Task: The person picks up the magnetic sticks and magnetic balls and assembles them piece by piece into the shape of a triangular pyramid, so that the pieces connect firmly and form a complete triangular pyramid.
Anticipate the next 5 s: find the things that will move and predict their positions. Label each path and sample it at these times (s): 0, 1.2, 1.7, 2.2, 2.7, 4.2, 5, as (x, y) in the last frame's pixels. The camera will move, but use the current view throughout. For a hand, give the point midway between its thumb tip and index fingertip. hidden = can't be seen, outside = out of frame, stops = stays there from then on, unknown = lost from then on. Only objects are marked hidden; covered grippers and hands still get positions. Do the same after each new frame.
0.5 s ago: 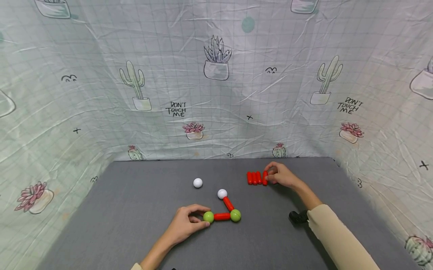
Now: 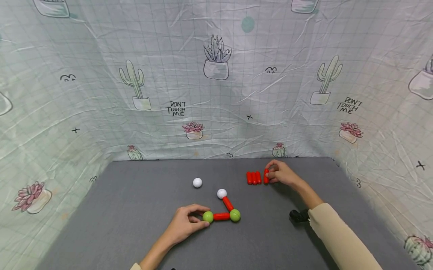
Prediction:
red magnetic stick: (267, 176) (252, 175) (237, 182) (220, 193) (215, 202) stops
right hand: (265, 172) (249, 172) (235, 178) (219, 189) (213, 201) (228, 202) (228, 205)

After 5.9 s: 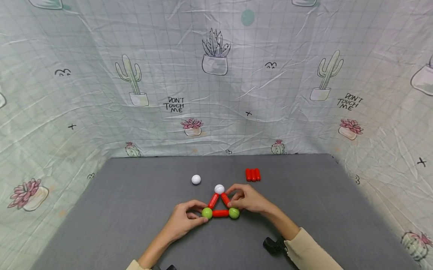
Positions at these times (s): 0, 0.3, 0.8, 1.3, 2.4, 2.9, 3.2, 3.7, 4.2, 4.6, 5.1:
right hand: (226, 202) (226, 204) (227, 203) (227, 204) (248, 175) (256, 170) (255, 172) (256, 173) (258, 172) (258, 172) (261, 170)

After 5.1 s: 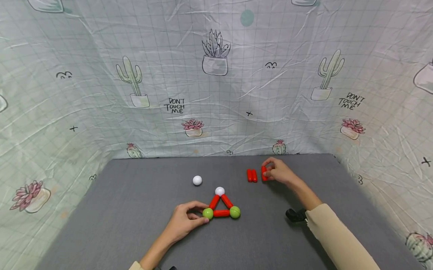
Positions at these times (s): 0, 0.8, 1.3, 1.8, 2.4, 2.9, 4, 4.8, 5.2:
red magnetic stick: (264, 173) (253, 184) (241, 193) (235, 200) stops
right hand: (262, 170) (250, 181) (239, 192) (233, 200) (232, 203) (231, 202) (252, 170) (252, 173) (253, 173)

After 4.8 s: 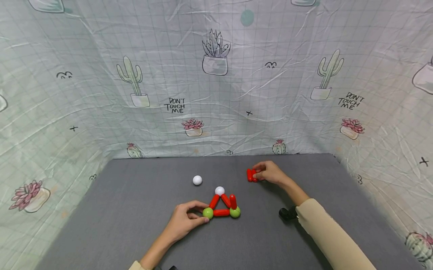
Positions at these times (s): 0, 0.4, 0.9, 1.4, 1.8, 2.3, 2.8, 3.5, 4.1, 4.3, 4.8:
red magnetic stick: (254, 175) (256, 174) (257, 174) (251, 174) (239, 176) (225, 180) (221, 183) stops
right hand: (252, 173) (253, 173) (255, 173) (248, 173) (236, 175) (222, 179) (219, 183) (218, 187) (218, 187) (222, 183) (243, 169)

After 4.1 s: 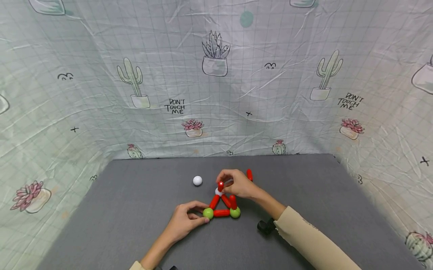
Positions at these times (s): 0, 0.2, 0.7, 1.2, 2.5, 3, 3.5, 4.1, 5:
red magnetic stick: (250, 175) (250, 175) (250, 175) (250, 175) (250, 176) (250, 176) (251, 176) (241, 179) (221, 190)
right hand: (218, 188) (222, 183) (243, 169) (251, 168) (248, 172) (248, 176) (248, 174) (237, 177) (218, 190)

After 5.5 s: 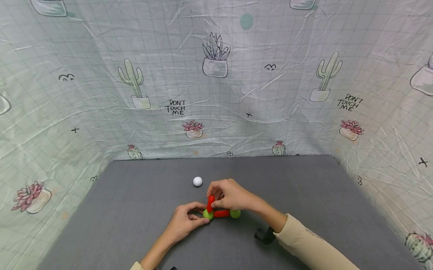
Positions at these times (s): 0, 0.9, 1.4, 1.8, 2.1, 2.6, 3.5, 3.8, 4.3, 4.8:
white magnetic ball: (198, 181) (198, 181) (198, 181) (198, 181) (198, 181) (198, 181) (212, 183) (213, 182) (217, 176) (221, 176)
right hand: (209, 203) (209, 203) (212, 203) (220, 181) (220, 171) (204, 174) (207, 182) (208, 183) (214, 177) (217, 175)

